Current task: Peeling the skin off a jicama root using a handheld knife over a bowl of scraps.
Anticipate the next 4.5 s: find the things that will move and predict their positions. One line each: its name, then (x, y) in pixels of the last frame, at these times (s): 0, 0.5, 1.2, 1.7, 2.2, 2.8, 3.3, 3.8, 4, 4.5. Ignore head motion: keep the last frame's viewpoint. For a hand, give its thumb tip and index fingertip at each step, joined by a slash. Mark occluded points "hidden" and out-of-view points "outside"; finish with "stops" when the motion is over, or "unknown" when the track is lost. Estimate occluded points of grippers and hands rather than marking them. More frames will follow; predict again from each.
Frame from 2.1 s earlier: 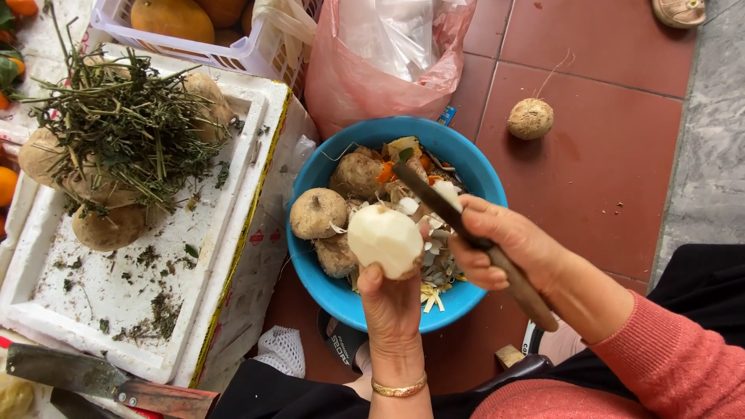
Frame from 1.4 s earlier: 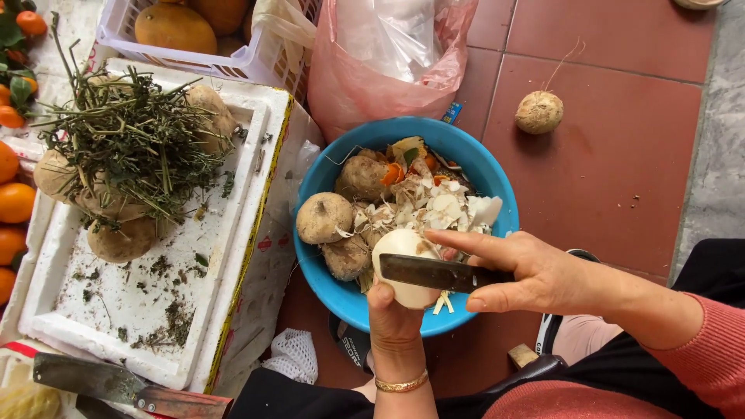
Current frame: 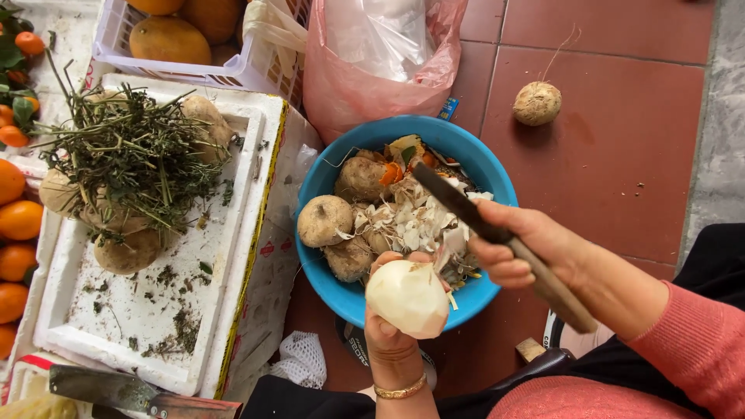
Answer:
partly peeled white jicama: (407, 298) (425, 255) (430, 266) (423, 264) (443, 255) (425, 230) (415, 231) (408, 238) (402, 240) (398, 241)
dark knife with wooden handle: (501, 242) (507, 255) (485, 257) (515, 228) (484, 235) (479, 231) (474, 264) (467, 250) (476, 259) (480, 259)
left hand: (393, 329)/(397, 254) (429, 271)/(406, 228) (436, 286)/(404, 235) (415, 287)/(392, 242) (423, 255)/(397, 213) (420, 235)/(409, 222) (401, 245)/(420, 221) (396, 251)/(406, 212) (386, 255)/(399, 220) (397, 250)/(382, 230)
right hand: (479, 206)/(493, 242) (501, 280)/(457, 215) (487, 275)/(451, 237) (489, 222)/(467, 173) (457, 243)/(443, 175) (448, 233)/(472, 157) (461, 282)/(445, 213) (457, 263)/(436, 219) (462, 232)/(447, 222) (464, 282)/(434, 214)

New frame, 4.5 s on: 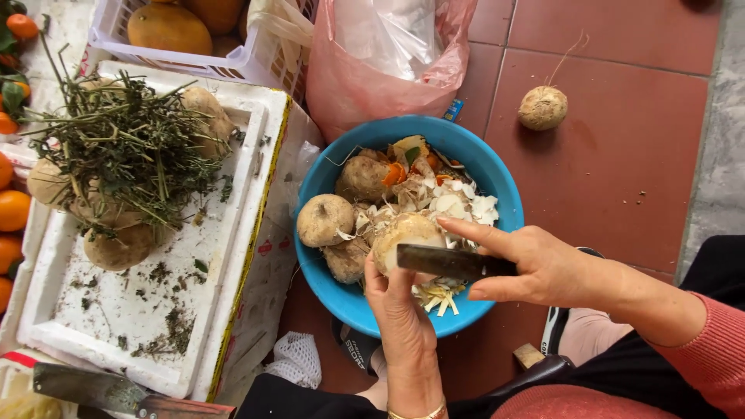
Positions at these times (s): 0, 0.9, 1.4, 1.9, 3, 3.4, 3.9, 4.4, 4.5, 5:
partly peeled white jicama: (407, 246) (415, 256) (405, 254) (411, 257) (417, 273) (425, 264) (434, 270) (441, 274) (442, 273) (430, 273)
dark knife with wooden handle: (491, 267) (494, 253) (518, 248) (476, 271) (510, 253) (509, 248) (498, 271) (515, 263) (514, 261) (516, 241)
left hand: (408, 255)/(390, 233) (412, 272)/(385, 236) (392, 271)/(390, 228) (401, 272)/(400, 222) (400, 286)/(409, 243) (427, 268)/(414, 240) (434, 282)/(429, 246) (448, 288)/(425, 248) (448, 292)/(425, 247) (428, 288)/(414, 245)
right hand: (474, 290)/(444, 218) (477, 228)/(459, 221) (482, 249)/(454, 190) (463, 284)/(427, 236) (487, 215)/(474, 217) (488, 261)/(460, 196) (479, 296)/(443, 242) (489, 257)/(463, 249) (490, 244)/(469, 240) (485, 221)/(460, 193)

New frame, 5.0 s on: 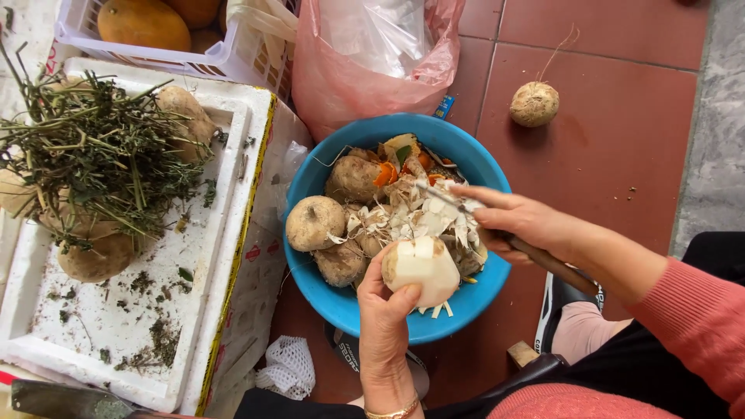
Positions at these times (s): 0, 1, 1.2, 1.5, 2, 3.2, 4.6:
partly peeled white jicama: (420, 271) (420, 285) (422, 274) (414, 268) (418, 284) (441, 283) (437, 294)
dark knife with wooden handle: (506, 236) (506, 239) (515, 239) (485, 279) (501, 266) (516, 272) (550, 278)
left hand: (418, 287)/(403, 243) (409, 311)/(409, 247) (412, 297)/(400, 239) (407, 289)/(387, 246) (403, 305)/(395, 251) (420, 298)/(421, 245) (416, 316)/(418, 254)
right hand: (474, 216)/(449, 188) (475, 204)/(491, 239) (490, 233)/(455, 191) (470, 298)/(437, 236) (481, 233)/(470, 246) (506, 271)/(454, 255) (522, 299)/(471, 221)

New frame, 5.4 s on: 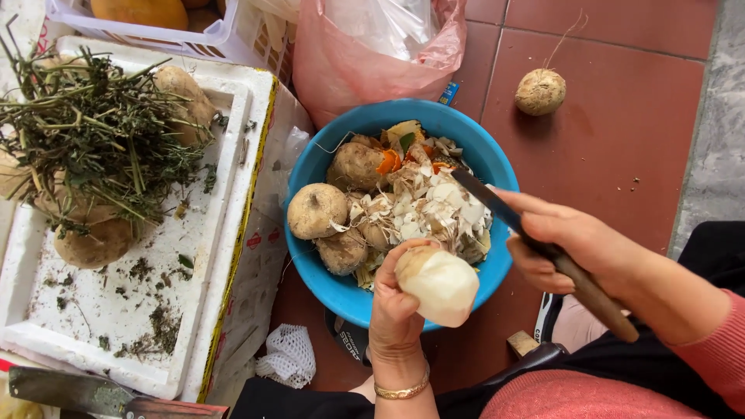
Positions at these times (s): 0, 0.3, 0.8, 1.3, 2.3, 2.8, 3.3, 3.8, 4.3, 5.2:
partly peeled white jicama: (438, 285) (441, 274) (445, 283) (447, 283) (459, 291) (451, 275) (472, 267) (492, 216) (467, 240) (431, 264)
dark knife with wooden handle: (538, 247) (530, 294) (518, 291) (528, 259) (525, 246) (536, 259) (506, 251) (536, 223) (512, 244) (502, 276)
left hand: (415, 302)/(425, 244) (427, 283)/(425, 235) (440, 283)/(436, 241) (434, 288)/(436, 240) (451, 310)/(444, 254) (448, 287)/(438, 240) (465, 262)/(414, 205) (413, 263)/(390, 246) (470, 259)/(430, 236) (428, 280)/(401, 254)
right hand: (521, 231)/(488, 199) (515, 323)/(465, 251) (510, 320)/(457, 264) (521, 282)/(472, 229) (496, 218)/(482, 220) (489, 249)/(488, 164) (492, 268)/(462, 184) (533, 212)/(486, 147) (496, 250)/(503, 163) (479, 294)/(464, 232)

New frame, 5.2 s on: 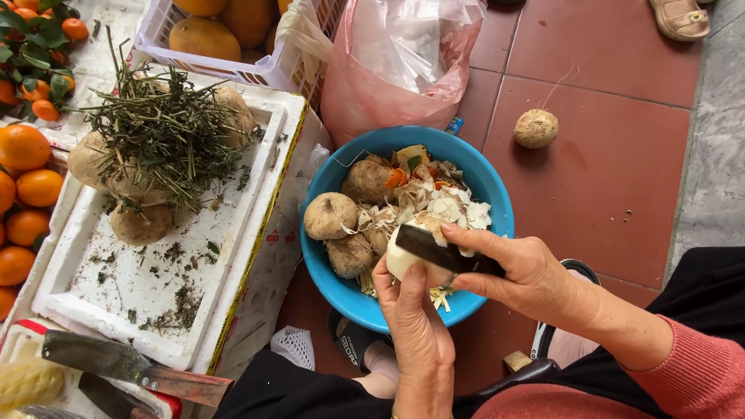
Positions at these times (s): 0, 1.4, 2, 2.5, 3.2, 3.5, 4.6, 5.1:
partly peeled white jicama: (421, 255) (419, 257) (424, 262) (427, 267) (419, 262) (419, 266) (405, 277) (396, 272)
dark knife with wooden handle: (480, 267) (472, 249) (494, 269) (495, 271) (481, 280) (480, 268) (488, 275) (461, 297)
left hand: (416, 264)/(397, 248) (417, 266)/(394, 247) (424, 270)/(400, 247) (426, 283)/(402, 252) (410, 272)/(404, 243) (411, 280)/(395, 247) (387, 295)/(403, 253) (389, 296)/(418, 253)
right hand: (460, 282)/(449, 228) (462, 262)/(438, 230) (477, 281)/(446, 227) (478, 270)/(449, 246) (464, 292)/(438, 241) (469, 275)/(435, 244) (473, 236)/(453, 258) (446, 296)/(420, 248)

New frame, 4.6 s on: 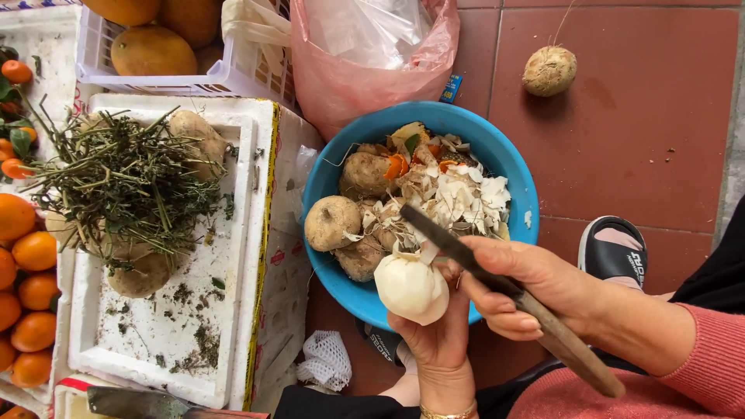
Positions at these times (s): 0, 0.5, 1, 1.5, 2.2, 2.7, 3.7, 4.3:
partly peeled white jicama: (412, 289) (400, 291) (404, 300) (403, 302) (416, 310) (421, 313) (434, 309) (435, 267)
dark knife with wooden handle: (504, 291) (475, 324) (483, 325) (505, 325) (499, 333) (526, 302) (525, 313) (525, 299)
left hand: (394, 316)/(407, 259) (396, 321)/(422, 262) (391, 328)/(422, 276) (389, 333)/(396, 265) (389, 326)/(413, 275) (407, 328)/(415, 275) (415, 335)/(415, 271) (430, 279)/(408, 247)
right hand: (480, 248)/(460, 271) (456, 332)/(420, 265) (461, 338)/(425, 278) (470, 305)/(431, 284) (483, 357)/(432, 283) (517, 301)/(448, 264) (500, 303)/(462, 285) (503, 324)/(467, 247)

